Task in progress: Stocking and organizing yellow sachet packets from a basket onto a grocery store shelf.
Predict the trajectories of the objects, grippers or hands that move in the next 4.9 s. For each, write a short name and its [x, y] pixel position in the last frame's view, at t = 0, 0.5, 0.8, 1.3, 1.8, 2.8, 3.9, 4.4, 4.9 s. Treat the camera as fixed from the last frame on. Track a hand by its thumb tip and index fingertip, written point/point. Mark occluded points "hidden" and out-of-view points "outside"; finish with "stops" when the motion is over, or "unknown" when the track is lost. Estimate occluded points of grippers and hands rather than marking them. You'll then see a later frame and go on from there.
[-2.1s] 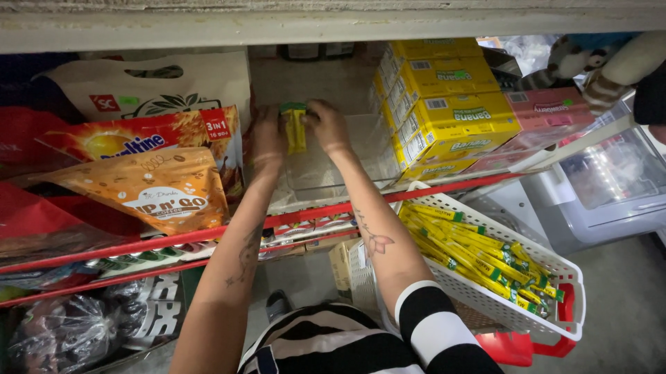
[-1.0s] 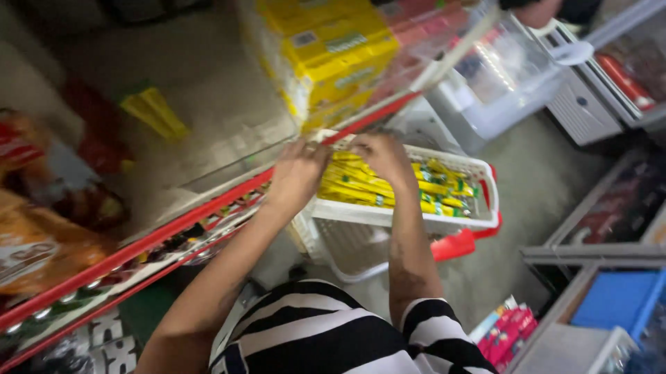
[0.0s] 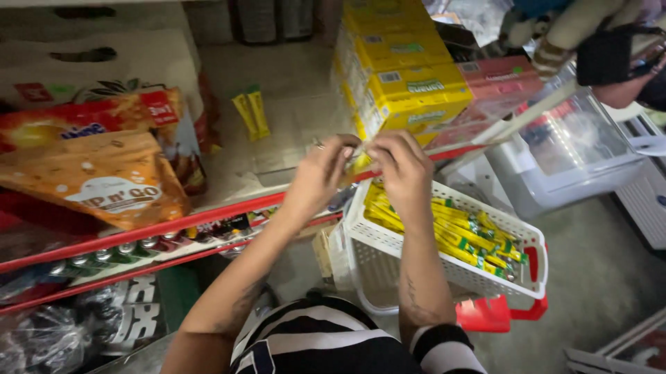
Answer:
yellow sachet with green tip: [356, 158] [279, 107] [273, 110] [272, 109] [272, 108] [274, 106] hidden hidden hidden
yellow sachet with green tip: hidden hidden hidden hidden hidden [446, 203] [282, 109] stops
left hand: [353, 155]/[352, 145] [243, 100]/[239, 72] [251, 95]/[254, 79] [250, 97]/[246, 68] [295, 118]/[289, 103] [410, 195]/[415, 189] [275, 95]/[275, 78] [275, 94]/[263, 67] [264, 92]/[271, 81]
right hand: [372, 148]/[376, 143] [281, 86]/[280, 80] [276, 82]/[275, 77] [275, 90]/[272, 68] [324, 129]/[324, 116] [466, 215]/[476, 205] [297, 89]/[289, 63] [286, 89]/[284, 65] [287, 90]/[287, 75]

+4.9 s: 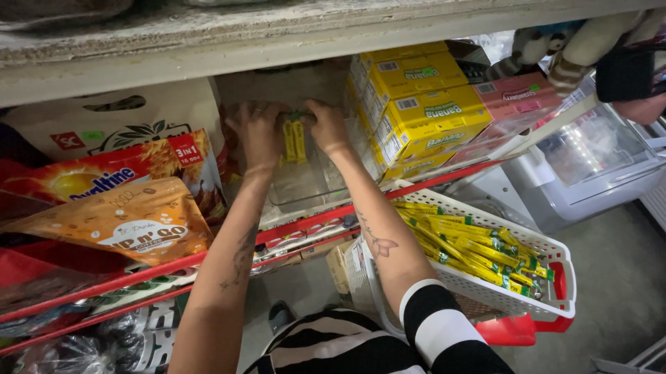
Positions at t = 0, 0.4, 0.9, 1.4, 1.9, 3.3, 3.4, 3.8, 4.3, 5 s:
yellow sachet with green tip: [299, 137] [298, 137] [285, 136] [272, 134] hidden hidden hidden hidden hidden hidden
yellow sachet with green tip: hidden hidden hidden [454, 236] [440, 210] [263, 141] [263, 143] [262, 143] hidden hidden
left hand: [279, 122]/[285, 112] [285, 120]/[286, 108] [324, 148]/[317, 132] [427, 241]/[432, 230] [416, 210]/[419, 202] [244, 134]/[246, 125] [244, 130]/[245, 119] [245, 133]/[236, 116] [320, 165]/[321, 156] [400, 231]/[407, 226]
right hand: [301, 118]/[301, 103] [302, 117]/[304, 103] [354, 172]/[358, 158] [452, 262]/[456, 249] [471, 213]/[467, 216] [270, 146]/[267, 139] [271, 144]/[267, 133] [267, 152]/[267, 142] [335, 177]/[332, 167] [434, 238]/[435, 234]

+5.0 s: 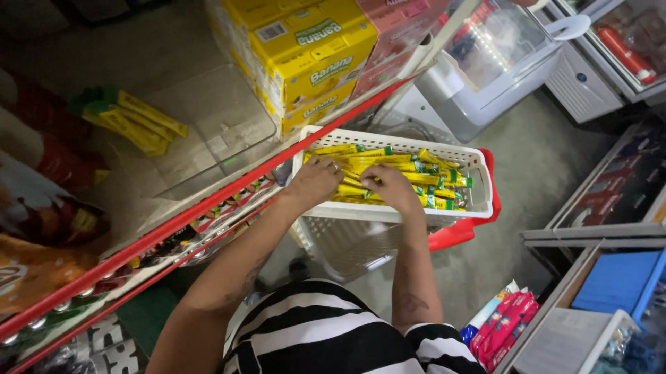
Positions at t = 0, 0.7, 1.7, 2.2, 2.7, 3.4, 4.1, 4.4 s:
yellow sachet with green tip: [352, 179] [205, 123] [145, 132] hidden hidden hidden hidden hidden
yellow sachet with green tip: hidden hidden hidden hidden [351, 185] [200, 116] [142, 118] [145, 118]
left hand: [331, 185]/[336, 178] [214, 140]/[204, 127] [144, 144]/[141, 136] [170, 141]/[160, 148] [331, 179]/[341, 170] [203, 137]/[170, 113] [125, 116]/[80, 85] [125, 109]/[104, 77]
right hand: [364, 182]/[365, 177] [216, 113]/[213, 100] [131, 116]/[122, 95] [183, 130]/[178, 115] [361, 190]/[364, 182] [212, 112]/[207, 96] [155, 111]/[145, 79] [154, 104]/[154, 79]

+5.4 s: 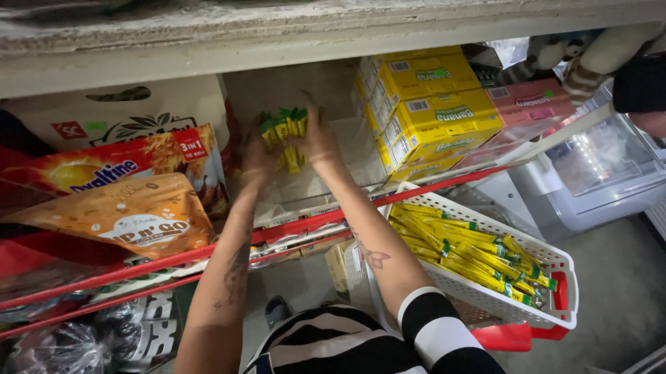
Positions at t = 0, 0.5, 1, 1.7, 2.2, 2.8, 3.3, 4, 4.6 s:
yellow sachet with green tip: hidden hidden [306, 170] [308, 141] [308, 142] [324, 144] stops
yellow sachet with green tip: hidden hidden hidden hidden hidden hidden [435, 244] [276, 146] [273, 149]
left hand: [283, 142]/[260, 112] [286, 147]/[258, 121] [276, 153]/[242, 120] [272, 161]/[249, 133] [280, 175]/[245, 145] [403, 223]/[409, 218] [420, 235]/[431, 227] [262, 155]/[255, 138] [259, 157]/[254, 143]
right hand: [284, 139]/[305, 90] [298, 140]/[318, 93] [304, 164]/[303, 160] [307, 144]/[316, 137] [305, 145]/[319, 116] [435, 218]/[440, 215] [445, 251]/[452, 245] [288, 135]/[287, 128] [277, 137]/[273, 116]

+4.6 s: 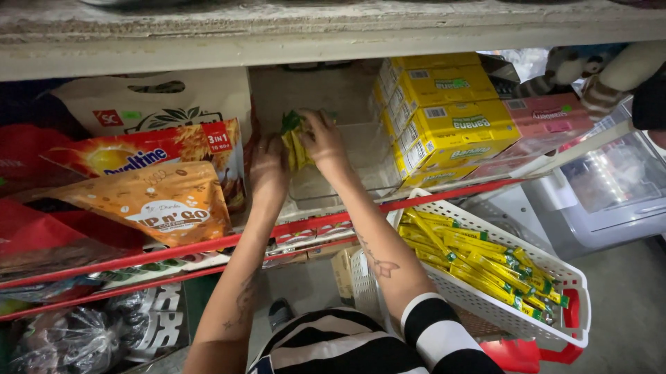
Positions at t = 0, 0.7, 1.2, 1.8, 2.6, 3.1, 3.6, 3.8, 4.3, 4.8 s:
yellow sachet with green tip: hidden hidden [438, 244] [460, 214] [305, 130] [315, 133] [316, 132] [315, 131] hidden hidden
left hand: [284, 152]/[280, 138] [410, 205]/[404, 197] [431, 225]/[438, 220] [447, 220]/[445, 209] [299, 170]/[302, 167] [302, 174]/[309, 169] [298, 176]/[301, 174] [299, 170]/[302, 162] [303, 163]/[311, 147] [302, 162]/[314, 142]
right hand: [302, 134]/[300, 113] [411, 195]/[409, 182] [443, 258]/[451, 245] [478, 214]/[478, 209] [311, 126]/[310, 121] [326, 167]/[322, 166] [328, 170]/[320, 168] [328, 171]/[320, 167] [321, 119]/[319, 99] [325, 118]/[328, 100]

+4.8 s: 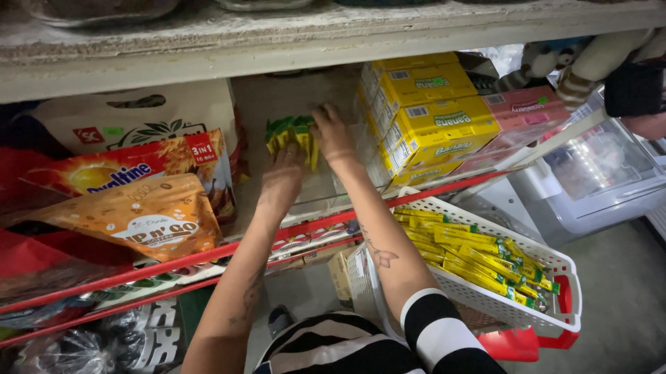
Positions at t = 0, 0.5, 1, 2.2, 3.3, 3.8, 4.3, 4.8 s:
yellow sachet with green tip: hidden hidden hidden [478, 236] [289, 149] [296, 148] hidden hidden
left hand: [292, 171]/[302, 151] [295, 171]/[299, 151] [381, 191]/[375, 189] [460, 244]/[467, 228] [277, 181]/[287, 174] [280, 183]/[285, 172] [361, 181]/[362, 176] [423, 243]/[431, 235]
right hand: [312, 126]/[314, 109] [314, 135]/[317, 103] [406, 193]/[408, 180] [496, 243]/[502, 241] [290, 138]/[288, 131] [296, 138]/[294, 118] [381, 190]/[382, 185] [482, 250]/[481, 239]

